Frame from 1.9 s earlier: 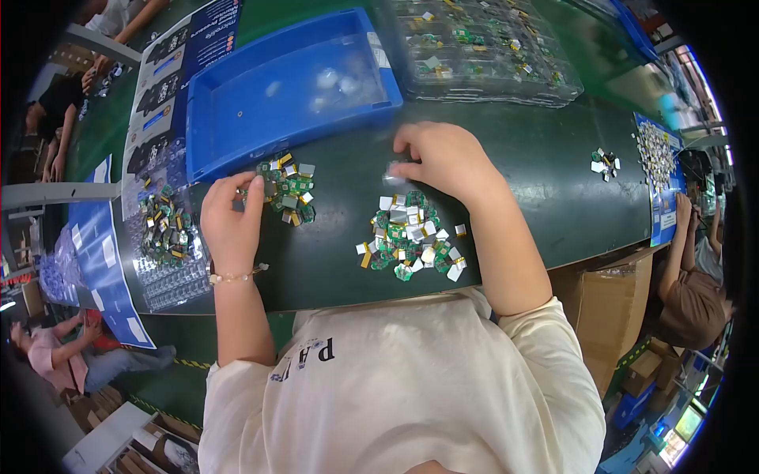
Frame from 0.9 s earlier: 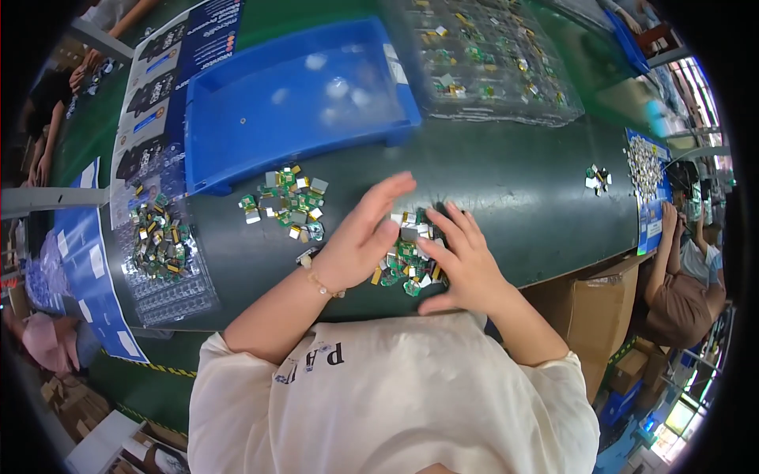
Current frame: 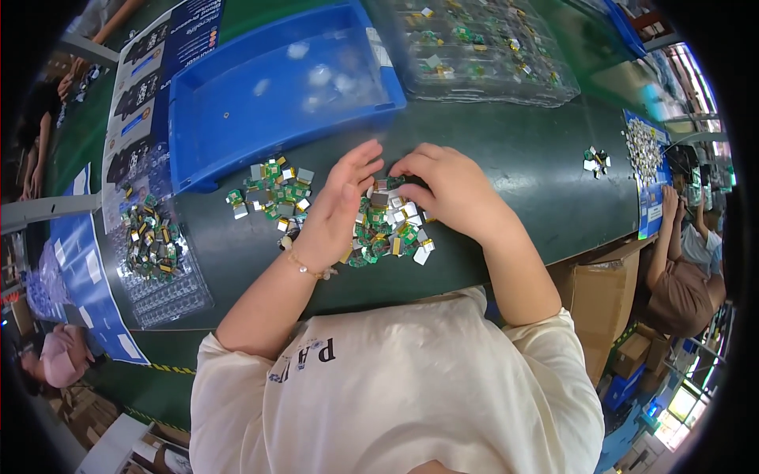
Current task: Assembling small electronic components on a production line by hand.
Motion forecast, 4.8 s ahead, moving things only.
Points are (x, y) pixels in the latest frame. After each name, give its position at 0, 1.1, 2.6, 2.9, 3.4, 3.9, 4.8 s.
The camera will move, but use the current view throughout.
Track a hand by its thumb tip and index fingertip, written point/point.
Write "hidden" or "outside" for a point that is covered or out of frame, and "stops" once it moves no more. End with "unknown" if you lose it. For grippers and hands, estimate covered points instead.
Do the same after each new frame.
small green circuit board with display: (396, 182) (341, 143) (341, 143) (341, 143) (359, 165) (374, 185) (371, 174)
small white square backlight: hidden (356, 161) (345, 167) (341, 163) (372, 189) (360, 192) (365, 190)
left hand: (353, 183)/(369, 145) (353, 181)/(352, 161) (332, 170)/(339, 159) (331, 167)/(339, 150) (364, 198)/(369, 177) (350, 193)/(354, 175) (348, 183)/(362, 176)
right hand: (407, 194)/(405, 174) (375, 147)/(369, 134) (366, 168)/(356, 154) (360, 166)/(364, 158) (387, 144)/(373, 127) (387, 182)/(376, 173) (375, 183)/(382, 181)

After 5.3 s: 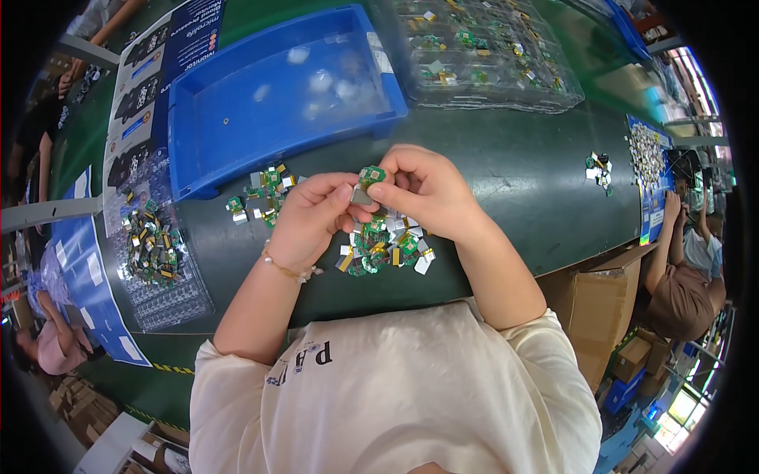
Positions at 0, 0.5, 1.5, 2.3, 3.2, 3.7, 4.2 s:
small green circuit board with display: (369, 181) (367, 181) (366, 180) (356, 167) (345, 160) (340, 175) (300, 178)
small white square backlight: (362, 196) (360, 192) (362, 188) (358, 181) (348, 171) hidden hidden
left hand: (342, 187)/(362, 181) (340, 184)/(361, 177) (341, 182)/(356, 179) (340, 182)/(354, 175) (334, 177)/(344, 162) (329, 178)/(331, 178) (291, 183)/(289, 179)
right hand: (376, 190)/(385, 190) (374, 189)/(392, 186) (373, 184)/(394, 185) (375, 179)/(384, 168) (390, 176)/(395, 170) (391, 172)/(405, 163) (394, 176)/(406, 166)

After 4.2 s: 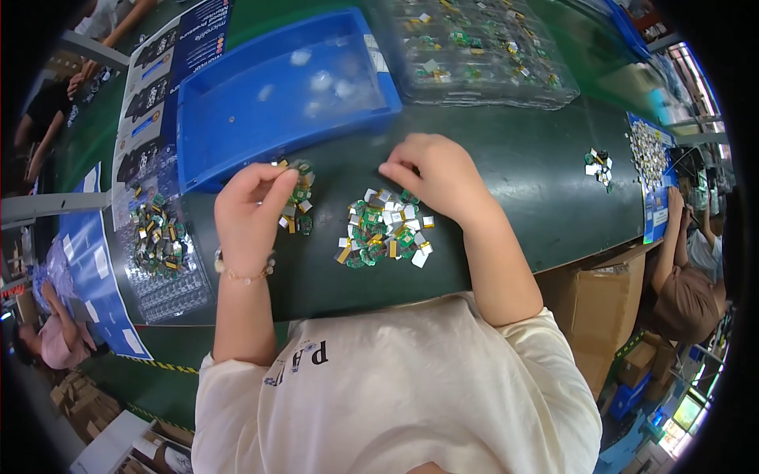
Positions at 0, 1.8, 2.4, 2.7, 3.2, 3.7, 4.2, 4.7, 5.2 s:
small green circuit board with display: hidden (365, 172) (342, 170) (351, 174) (351, 170) (354, 174) (339, 162) (322, 150) (367, 177)
left hand: (291, 177)/(289, 173) (359, 198)/(356, 163) (340, 177)/(352, 162) (336, 179)/(348, 170) (342, 177)/(356, 175) (347, 187)/(357, 177) (335, 178)/(335, 160) (311, 164)/(319, 152) (348, 185)/(354, 167)
right hand: (391, 171)/(402, 161) (382, 168)/(389, 168) (379, 179)/(378, 165) (373, 184)/(374, 163) (371, 176)/(376, 165) (377, 177)/(372, 165) (360, 177)/(366, 170) (379, 98)/(382, 91) (376, 175)/(375, 172)

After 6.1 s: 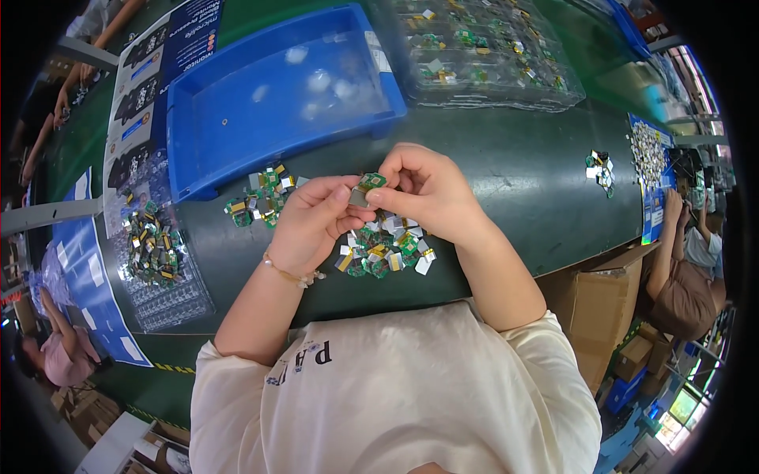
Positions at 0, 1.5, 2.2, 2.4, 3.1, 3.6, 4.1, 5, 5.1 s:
small green circuit board with display: (369, 187) (364, 190) (365, 183) (367, 177) (353, 166) (356, 170) (352, 170) (361, 166) (359, 164)
left hand: (334, 187)/(356, 180) (334, 187)/(350, 185) (348, 204)/(348, 191) (348, 197)/(352, 189) (333, 187)/(347, 170) (343, 195)/(350, 176) (347, 195)/(349, 175) (350, 184)/(355, 164) (346, 182)/(353, 163)
right hand: (372, 197)/(386, 190) (368, 196)/(390, 196) (364, 197)/(372, 190) (368, 191)/(373, 182) (369, 182)/(374, 172) (374, 179)/(383, 174) (370, 185)/(378, 181) (401, 172)/(409, 168) (396, 171)/(409, 164)

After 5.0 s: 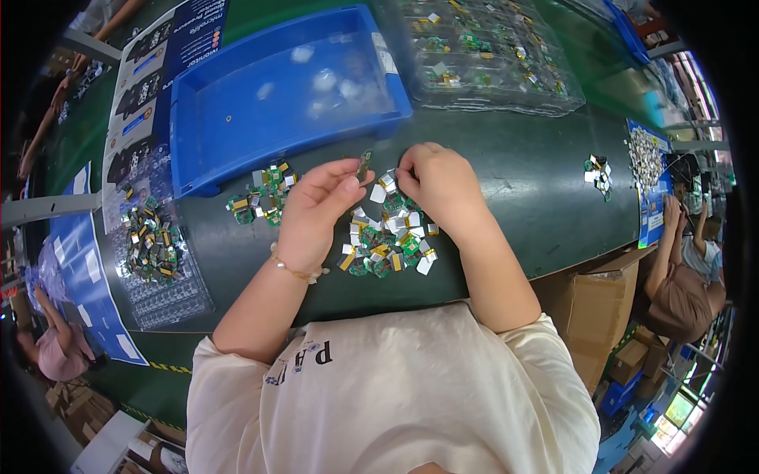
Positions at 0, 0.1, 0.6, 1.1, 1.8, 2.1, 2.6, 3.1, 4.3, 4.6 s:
small green circuit board with display: (364, 166) (363, 164) (330, 163) hidden hidden hidden hidden hidden hidden hidden
small white square backlight: (378, 193) (378, 193) (378, 193) (379, 193) (365, 183) (357, 179) (361, 195) (362, 187) (359, 188) (354, 177)
left hand: (354, 183)/(359, 163) (350, 181)/(357, 162) (312, 171)/(330, 164) (251, 201)/(247, 195) (354, 180)/(360, 190) (351, 181)/(359, 181) (346, 191)/(356, 194) (352, 185)/(358, 174) (351, 194)/(353, 169) (347, 184)/(353, 162)
right hand: (403, 173)/(411, 169) (399, 172)/(411, 165) (396, 169)/(411, 157) (387, 203)/(380, 183) (377, 195)/(370, 173) (373, 191)/(365, 169) (373, 197)/(365, 179) (373, 193)/(366, 180) (373, 197)/(376, 188) (382, 181)/(385, 183)

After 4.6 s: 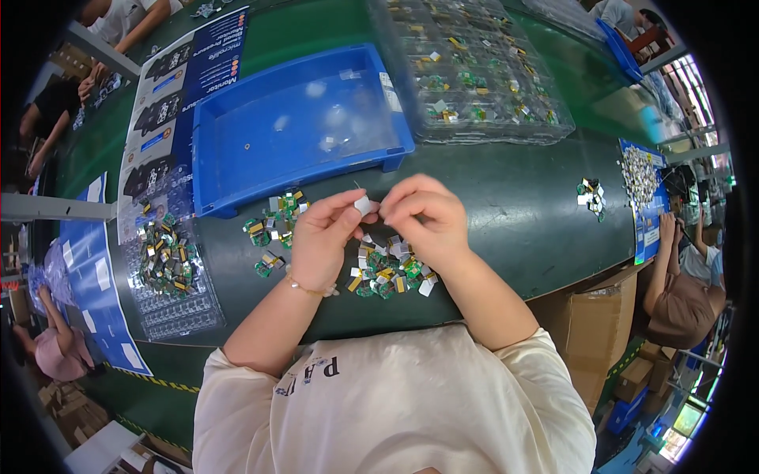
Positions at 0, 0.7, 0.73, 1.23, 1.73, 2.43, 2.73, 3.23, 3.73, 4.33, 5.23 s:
small white square backlight: (363, 206) (355, 223) (354, 223) (372, 220) (372, 223) (369, 215) stops
small green circuit board with display: (365, 200) (376, 214) (374, 215) (377, 208) (380, 209) (378, 202) (378, 200) (376, 202) (374, 206) (375, 204) (369, 199)
left hand: (356, 212)/(361, 192) (336, 213)/(360, 209) (335, 212)/(358, 210) (355, 211)/(364, 205) (356, 213)/(370, 207) (351, 206)/(369, 200) unknown
right hand: (387, 210)/(391, 212) (385, 210)/(372, 197) (384, 211)/(372, 199) (381, 208)/(385, 207) (383, 218)/(389, 215) (381, 211)/(394, 209) (381, 210)/(396, 206) (379, 213)/(397, 208) (380, 214)/(398, 210) (381, 213)/(399, 208) (383, 214)/(389, 203)

